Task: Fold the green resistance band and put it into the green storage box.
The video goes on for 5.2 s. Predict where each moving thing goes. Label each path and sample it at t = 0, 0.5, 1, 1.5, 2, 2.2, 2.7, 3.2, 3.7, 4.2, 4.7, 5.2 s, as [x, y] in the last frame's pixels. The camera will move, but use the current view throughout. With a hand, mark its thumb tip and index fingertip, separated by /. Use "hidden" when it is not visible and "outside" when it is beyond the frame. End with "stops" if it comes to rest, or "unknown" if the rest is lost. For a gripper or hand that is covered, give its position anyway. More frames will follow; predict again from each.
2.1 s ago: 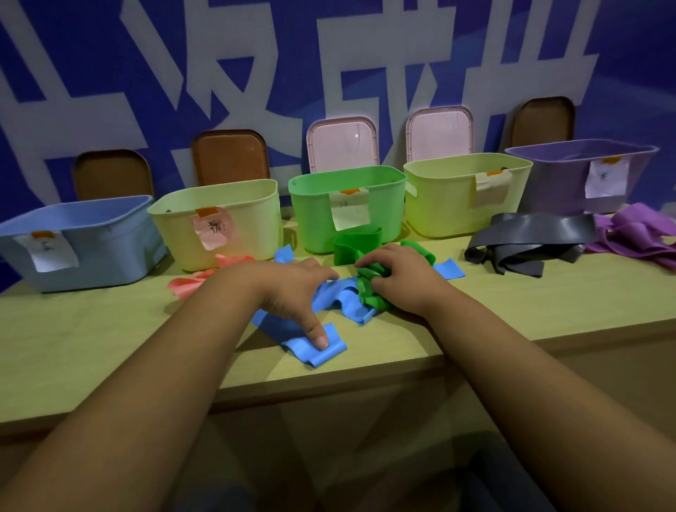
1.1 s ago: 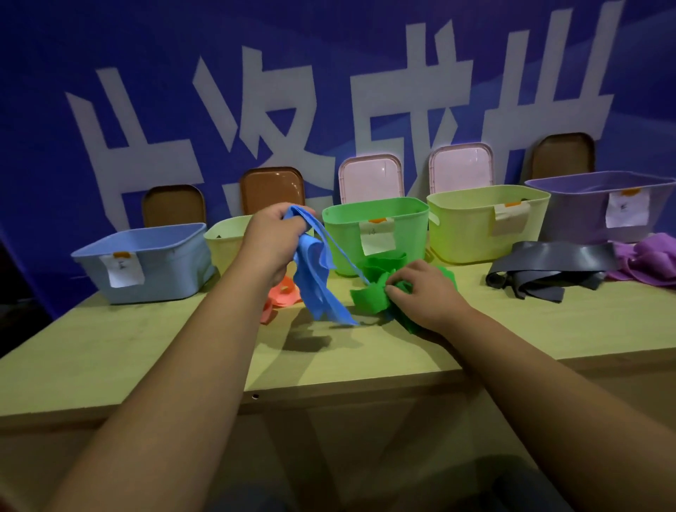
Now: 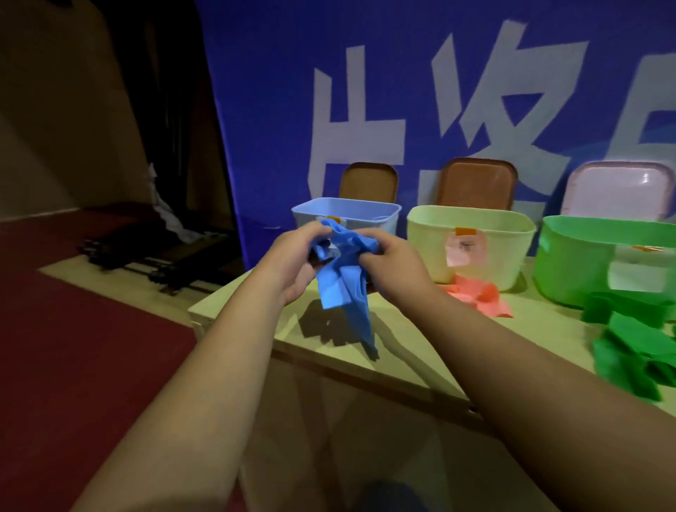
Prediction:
bunch of blue resistance bands: [344, 272] [314, 280] [316, 284] [322, 283] stops
green resistance band: [632, 322] [632, 322] [632, 322] [632, 322] [632, 322] [632, 322] [607, 334] [605, 318] [633, 307] [630, 302] [632, 306] [634, 306]
left hand: [329, 233]/[338, 234] [299, 273]/[305, 258] [295, 271]/[300, 261] [317, 281]/[324, 272] [572, 294]/[590, 296] [624, 298]/[640, 296] [625, 321]/[635, 309] [609, 295]/[622, 292] [626, 297]/[657, 273] [632, 292]/[647, 274] [654, 296]/[644, 278] [645, 297]/[646, 284]
right hand: [370, 263]/[350, 240] [332, 280]/[322, 257] [343, 285]/[334, 266] [383, 277]/[380, 254] [654, 298]/[628, 295] outside [670, 310]/[652, 314] [654, 316]/[651, 309] [675, 283]/[672, 282] [667, 287]/[664, 287] [667, 288]/[656, 281] [663, 296]/[660, 288]

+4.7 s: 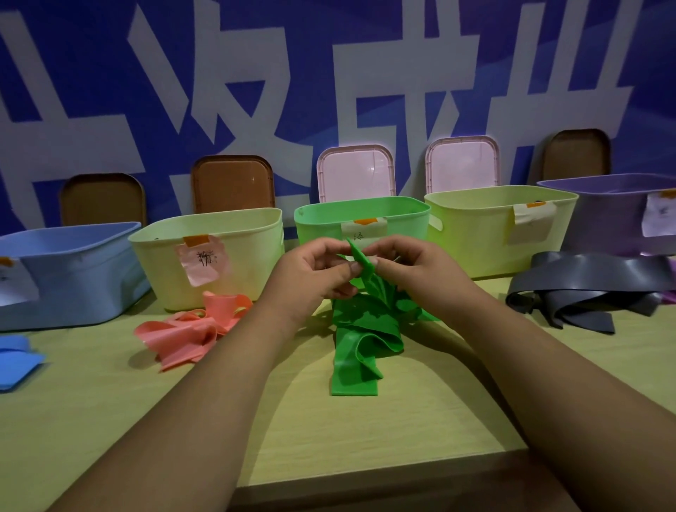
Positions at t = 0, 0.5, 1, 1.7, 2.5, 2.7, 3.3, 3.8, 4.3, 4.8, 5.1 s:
green resistance band: [374, 279] [374, 279] [380, 282] [386, 274] [384, 277] [382, 280] [376, 296] [390, 299] [363, 225] [376, 341] [329, 347]
left hand: [361, 268]/[356, 251] [360, 270]/[359, 258] [364, 267]/[358, 263] [350, 253]/[355, 257] [345, 244]/[348, 239] [344, 243]/[346, 236] [344, 260]/[342, 260] [361, 224]/[320, 252] [373, 140]/[321, 219] [292, 124]/[297, 163] [275, 127]/[280, 148]
right hand: [372, 257]/[364, 252] [373, 266]/[367, 258] [372, 259]/[367, 253] [385, 243]/[385, 245] [394, 242]/[398, 239] [391, 247]/[395, 247] [388, 258]/[385, 261] [408, 251]/[413, 272] [426, 185]/[387, 203] [346, 178]/[323, 178] [330, 176]/[310, 183]

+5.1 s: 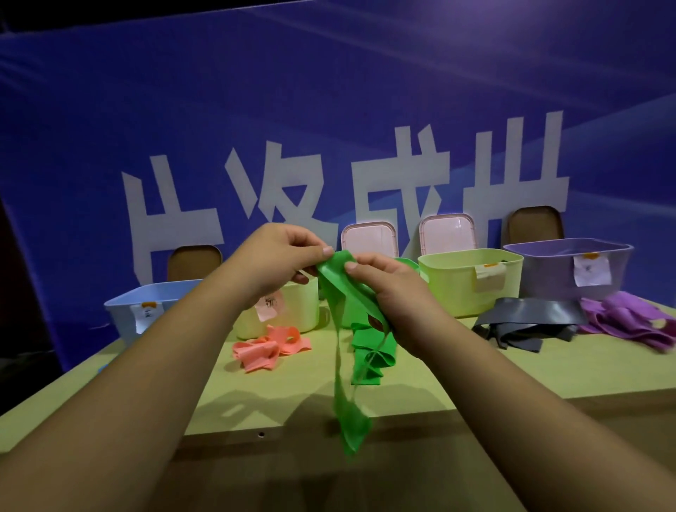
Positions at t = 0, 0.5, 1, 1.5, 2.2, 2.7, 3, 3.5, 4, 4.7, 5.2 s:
green resistance band: [350, 333] [332, 320] [331, 294] [320, 311] [358, 363] [369, 373] [383, 366] [388, 372] [377, 375] [369, 373] [387, 365]
green resistance band: [371, 360] [371, 360] [371, 360] [371, 360] [371, 360] [371, 360] [371, 360] [362, 336] [351, 315] [346, 310] [352, 312]
left hand: [329, 249]/[330, 255] [325, 230]/[327, 237] [320, 194]/[325, 201] [306, 230]/[309, 236] [341, 269]/[345, 273] [341, 302]/[351, 305] [357, 348]/[370, 334] [355, 336]/[360, 323] [341, 302]/[348, 299] [338, 291]/[345, 288] [340, 307]/[345, 288]
right hand: [349, 267]/[342, 268] [342, 287]/[345, 303] [331, 265]/[323, 266] [319, 319]/[307, 316] [350, 308]/[347, 318] [362, 299]/[355, 297] [375, 298]/[371, 300] [375, 300]/[373, 305] [365, 303]/[358, 304] [376, 293]/[367, 290] [375, 297]/[366, 297]

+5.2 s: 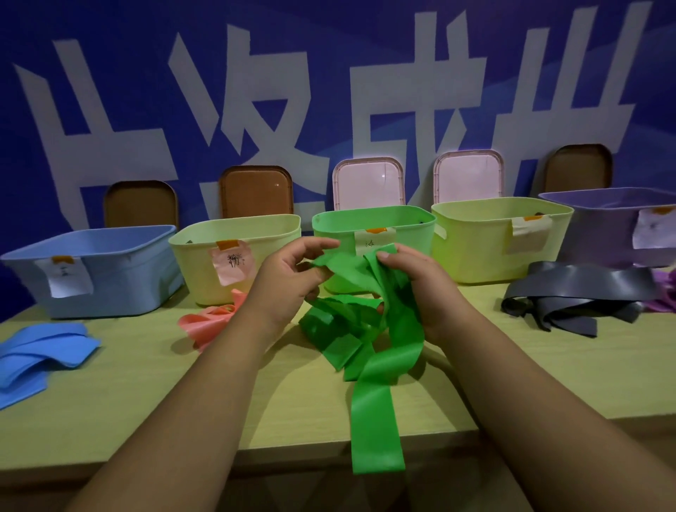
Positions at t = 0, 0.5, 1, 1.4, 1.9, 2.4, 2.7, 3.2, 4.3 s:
green resistance band: [393, 354] [427, 345] [495, 376] [539, 389] [480, 411] [388, 407] [328, 373] [334, 429] [316, 391]
left hand: [330, 272]/[338, 245] [314, 201]/[339, 181] [312, 205]/[309, 187] [300, 294]/[277, 287] [281, 317]/[269, 294] [240, 196]/[275, 198] [247, 171]/[258, 179] [247, 155]/[263, 175] [293, 190]/[308, 198]
right hand: [380, 260]/[367, 258] [395, 225]/[371, 231] [412, 187]/[383, 218] [425, 283]/[399, 300] [368, 253]/[348, 274] [320, 197]/[292, 212] [296, 208]/[270, 213] [289, 256]/[265, 256] [306, 238]/[311, 242]

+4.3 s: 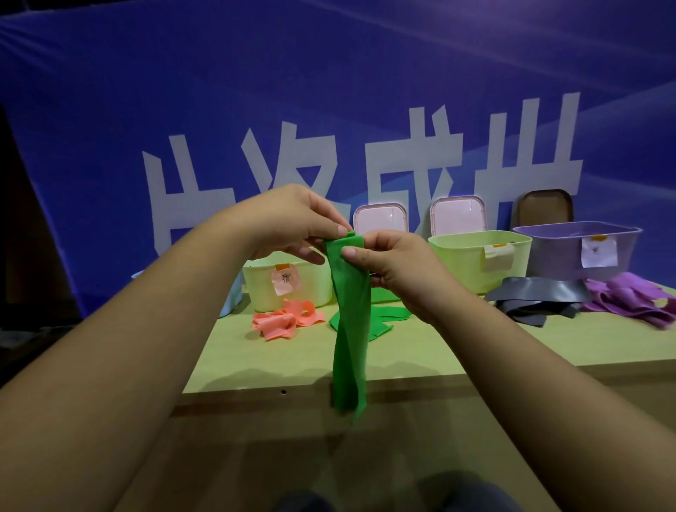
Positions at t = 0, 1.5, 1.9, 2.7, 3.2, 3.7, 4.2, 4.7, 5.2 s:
green resistance band: [353, 322] [346, 341] [335, 343] [338, 346] [329, 356] [330, 360] [335, 345] [358, 331] [377, 322]
green resistance band: [345, 325] [343, 341] [349, 348] [343, 348] [345, 358] [342, 360] [343, 348] [343, 337] [370, 322]
left hand: [343, 231]/[348, 234] [338, 254]/[346, 257] [337, 259]/[346, 256] [331, 265]/[342, 260] [327, 284]/[335, 279] [326, 286]/[336, 283] [335, 259]/[340, 249] [348, 317]/[353, 314] [379, 319]/[379, 309]
right hand: [348, 251]/[349, 254] [338, 270]/[339, 278] [334, 271]/[341, 282] [328, 277]/[339, 268] [328, 294]/[334, 288] [327, 298]/[333, 296] [334, 283]/[344, 288] [353, 257]/[358, 261] [366, 244]/[371, 247]

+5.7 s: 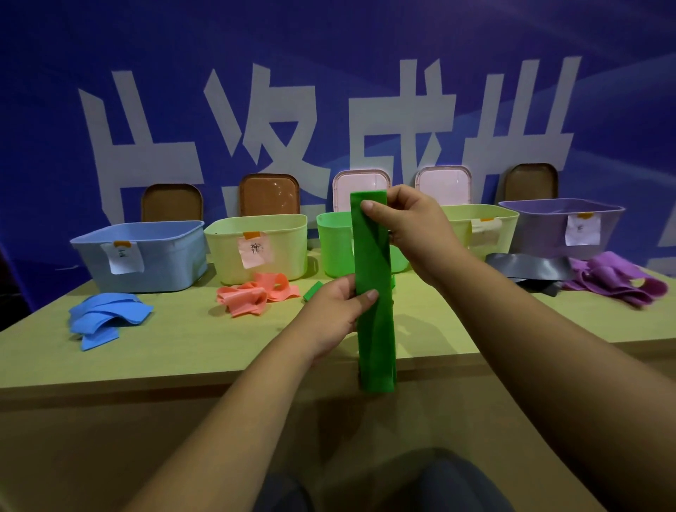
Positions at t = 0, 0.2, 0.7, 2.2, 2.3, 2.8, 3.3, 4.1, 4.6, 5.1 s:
green resistance band: [375, 290] [374, 295] [376, 297] [386, 283] [386, 282] stops
green resistance band: [371, 292] [370, 297] [370, 298] [383, 285] [382, 284] [387, 279] stops
left hand: [369, 296]/[380, 286] [370, 300]/[378, 288] [377, 300]/[377, 294] [376, 305]/[367, 295] [378, 305]/[369, 295] [396, 329]/[396, 323] [394, 313]/[400, 310] [400, 319]/[403, 317] [391, 278]/[387, 274] [362, 282]/[374, 269]
right hand: [368, 203]/[370, 208] [374, 209]/[377, 213] [378, 222]/[382, 223] [397, 221]/[398, 224] [395, 222]/[395, 225] [395, 225]/[397, 228] [398, 223]/[399, 225] [402, 219]/[403, 223] [402, 217]/[403, 220] [404, 217]/[404, 216]

